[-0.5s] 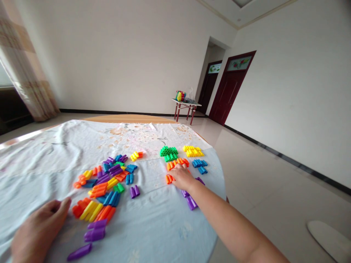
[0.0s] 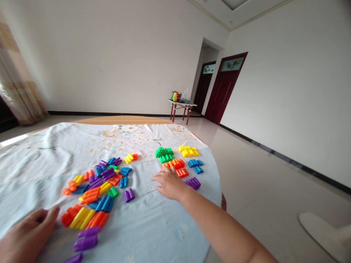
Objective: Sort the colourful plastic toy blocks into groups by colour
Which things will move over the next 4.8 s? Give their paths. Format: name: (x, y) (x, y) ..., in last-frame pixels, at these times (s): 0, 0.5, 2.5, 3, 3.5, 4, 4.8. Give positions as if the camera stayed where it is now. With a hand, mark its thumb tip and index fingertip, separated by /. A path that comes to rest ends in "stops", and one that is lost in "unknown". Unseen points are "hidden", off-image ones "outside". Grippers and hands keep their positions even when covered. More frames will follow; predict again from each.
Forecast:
small purple block: (129, 195) (129, 195) (192, 185) (190, 185) (187, 186) stops
wide purple block: (87, 239) (87, 239) (87, 239) (87, 239) (87, 239) (87, 239) (108, 223)
right hand: (157, 188)/(151, 182) (132, 210)/(129, 199) (198, 195)/(192, 182) (192, 189)/(184, 179) (191, 189)/(184, 179) (130, 228)/(121, 221) (107, 232)/(109, 213)

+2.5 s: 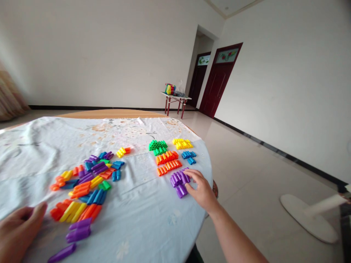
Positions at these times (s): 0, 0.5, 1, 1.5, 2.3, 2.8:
wide purple block: (79, 230) (79, 230) (79, 230) (79, 230) (100, 215) (109, 211)
right hand: (189, 184)/(184, 172) (184, 179)/(177, 170) (183, 179)/(177, 170) (122, 218)/(112, 213) (99, 224)/(100, 206) (110, 220)/(104, 203)

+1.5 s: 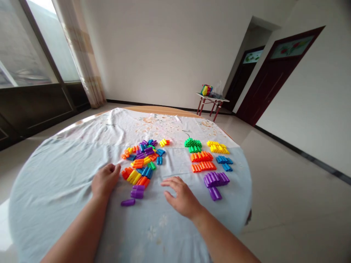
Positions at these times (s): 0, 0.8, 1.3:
wide purple block: (138, 191) (150, 185) (155, 184)
right hand: (167, 193)/(160, 186) (150, 190)/(151, 178) (156, 191)/(153, 177)

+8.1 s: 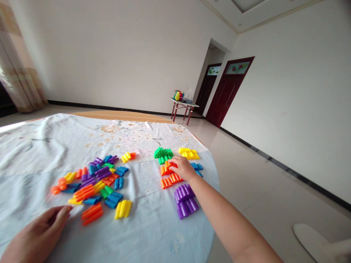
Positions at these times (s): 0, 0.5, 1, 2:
right hand: (171, 167)/(168, 163) (171, 168)/(167, 165) (152, 179)/(150, 176) (125, 226)/(125, 206)

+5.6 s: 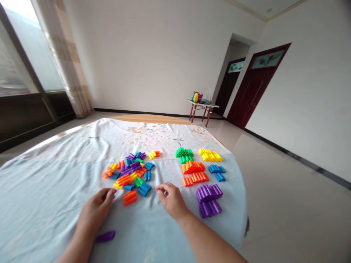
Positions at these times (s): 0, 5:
left hand: (113, 191)/(114, 193) (136, 157)/(134, 154)

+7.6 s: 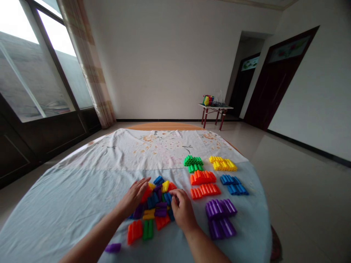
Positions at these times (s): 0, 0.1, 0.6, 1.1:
small blue block: (171, 214) (171, 214) (173, 205) (175, 205)
right hand: (175, 198)/(170, 193) (176, 197)/(170, 193) (170, 205)/(167, 198) (169, 204)/(168, 194)

